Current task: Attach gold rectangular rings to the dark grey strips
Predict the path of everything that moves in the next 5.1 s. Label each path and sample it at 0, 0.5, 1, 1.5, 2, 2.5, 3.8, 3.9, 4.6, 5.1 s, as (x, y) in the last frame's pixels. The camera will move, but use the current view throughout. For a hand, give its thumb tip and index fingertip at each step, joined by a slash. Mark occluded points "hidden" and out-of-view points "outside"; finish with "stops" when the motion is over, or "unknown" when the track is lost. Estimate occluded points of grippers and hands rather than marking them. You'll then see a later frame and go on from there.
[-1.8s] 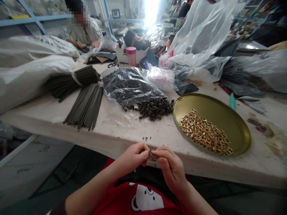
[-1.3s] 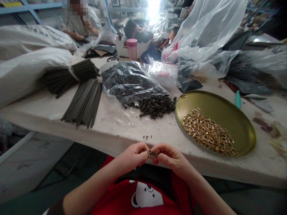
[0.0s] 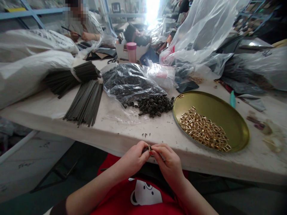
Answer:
dark grey strip: (143, 152) (146, 152) (150, 151) (146, 135) (148, 134) (148, 139) (147, 143) (149, 144) (145, 150) (144, 155)
gold rectangular ring: (150, 148) (151, 149) (153, 148) hidden hidden hidden (148, 137) (149, 139) (157, 143) (162, 145)
small dark loop: hidden hidden hidden (159, 114) (154, 129) (156, 135) (151, 140) (151, 143) (154, 146) (153, 150)
left hand: (151, 151)/(150, 152) (147, 151)/(153, 150) (152, 149)/(153, 153) (147, 131)/(144, 138) (148, 132)/(146, 139) (151, 137)/(152, 141) (148, 142)/(150, 129) (148, 143)/(150, 129) (153, 147)/(153, 149) (151, 152)/(151, 152)
right hand: (154, 153)/(151, 152) (155, 148)/(153, 144) (152, 140)/(151, 139) (159, 116)/(159, 118) (154, 132)/(159, 134) (154, 138)/(157, 136) (154, 136)/(151, 135) (152, 138)/(147, 135) (156, 144)/(154, 137) (156, 145)/(156, 148)

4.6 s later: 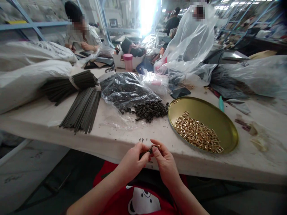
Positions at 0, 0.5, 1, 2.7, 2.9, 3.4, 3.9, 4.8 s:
dark grey strip: (143, 155) (141, 160) (142, 167) (141, 133) (138, 132) (137, 130) stops
gold rectangular ring: (154, 147) (159, 150) (156, 156) hidden (161, 133) hidden hidden hidden
small dark loop: (151, 150) (150, 154) (148, 160) (157, 133) (157, 132) hidden hidden hidden
dark grey strip: hidden hidden hidden (82, 109) (84, 107) (134, 150) (128, 145) (143, 150)
small dark loop: hidden hidden hidden hidden hidden hidden (146, 120) (157, 134)
left hand: (150, 151)/(150, 154) (148, 157)/(148, 157) (146, 161)/(149, 154) (93, 112)/(90, 112) (92, 111)/(91, 108) (139, 146)/(144, 145) (134, 139)/(138, 136) (145, 151)/(149, 148)
right hand: (153, 148)/(151, 141) (153, 149)/(153, 152) (149, 156)/(150, 159) (161, 135)/(161, 130) (164, 133)/(164, 128) (149, 126)/(148, 127) (146, 122)/(148, 123) (158, 135)/(157, 135)

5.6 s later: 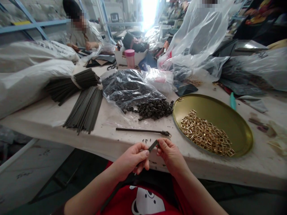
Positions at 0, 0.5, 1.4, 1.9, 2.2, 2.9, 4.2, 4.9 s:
dark grey strip: (144, 156) (143, 155) (148, 159) (150, 156) (148, 156) (147, 163) hidden hidden
small dark loop: (158, 143) (157, 143) (155, 154) (154, 152) (151, 152) (152, 161) hidden hidden
gold rectangular ring: (181, 99) (181, 99) (181, 99) (181, 99) (181, 99) (181, 99) (180, 95) (171, 117)
left hand: (150, 151)/(148, 154) (147, 152)/(146, 154) (149, 159)/(154, 150) (151, 156)/(153, 158) (151, 155)/(151, 157) (153, 164)/(153, 168) unknown
right hand: (160, 141)/(159, 142) (159, 143)/(157, 141) (157, 148)/(158, 139) (157, 146)/(157, 139) (154, 147)/(155, 149) (156, 161)/(150, 163) (176, 100)/(177, 97) unknown

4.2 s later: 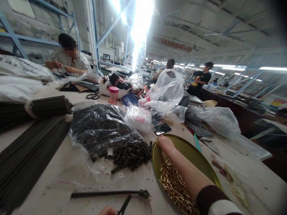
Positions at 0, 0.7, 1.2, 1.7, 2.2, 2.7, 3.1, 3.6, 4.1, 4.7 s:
dark grey strip: hidden hidden hidden outside hidden outside (114, 203) (107, 197) outside outside
gold rectangular ring: (159, 137) (154, 181) hidden hidden hidden outside (123, 205) (117, 190) (129, 202) outside

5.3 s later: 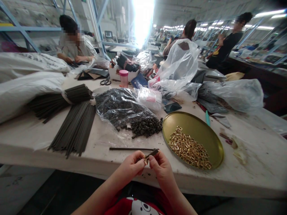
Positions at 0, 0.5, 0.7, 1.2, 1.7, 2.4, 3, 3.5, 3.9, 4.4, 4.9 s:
dark grey strip: (144, 159) (144, 160) (142, 161) (141, 162) (139, 162) (139, 159) (136, 160) (139, 155) (137, 156) (137, 157) (140, 155)
gold rectangular ring: (146, 161) (146, 161) (145, 162) (146, 163) (145, 161) (143, 159) (144, 157) (144, 153) stops
left hand: (148, 160)/(145, 164) (147, 160)/(145, 166) (148, 161)/(146, 165) (147, 161)/(144, 166) (146, 161)/(144, 167) (145, 160)/(141, 164) (144, 159)/(144, 163) (146, 155)/(145, 159) (145, 156)/(147, 156) (144, 155)/(144, 157) (143, 154)/(139, 160)
right hand: (150, 156)/(150, 160) (148, 156)/(150, 159) (148, 157)/(151, 162) (148, 156)/(150, 160) (147, 157)/(148, 160) (145, 154)/(147, 158) (146, 151)/(145, 156) (146, 150)/(148, 154) (145, 152)/(145, 152) (145, 153)/(146, 152) (149, 157)/(147, 155)

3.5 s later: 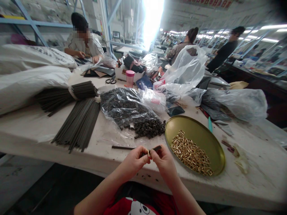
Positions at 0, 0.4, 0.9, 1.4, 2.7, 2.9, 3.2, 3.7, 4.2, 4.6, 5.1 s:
dark grey strip: (143, 155) (141, 155) (142, 156) (144, 155) (141, 167) (140, 167) (143, 167) (147, 170) (144, 169) (144, 164) (144, 161)
gold rectangular ring: (149, 153) (149, 153) (147, 154) (149, 153) (148, 166) (147, 166) (147, 168) (149, 170) (150, 168) (150, 161) (150, 159)
left hand: (151, 156)/(149, 159) (150, 156)/(152, 157) (149, 156)/(148, 157) (148, 155)/(143, 160) (146, 168)/(146, 173) (145, 168)/(145, 174) (147, 169)/(147, 174) (151, 171)/(147, 175) (150, 171)/(150, 176) (150, 164)/(150, 166) (146, 161)/(148, 163)
right hand: (151, 150)/(153, 155) (150, 152)/(149, 153) (150, 153)/(150, 152) (153, 158)/(152, 156) (149, 167)/(152, 168) (148, 167)/(151, 167) (162, 163)/(151, 168) (157, 178)/(154, 177) (151, 170)/(155, 168) (153, 166)/(149, 162) (155, 163)/(152, 154)

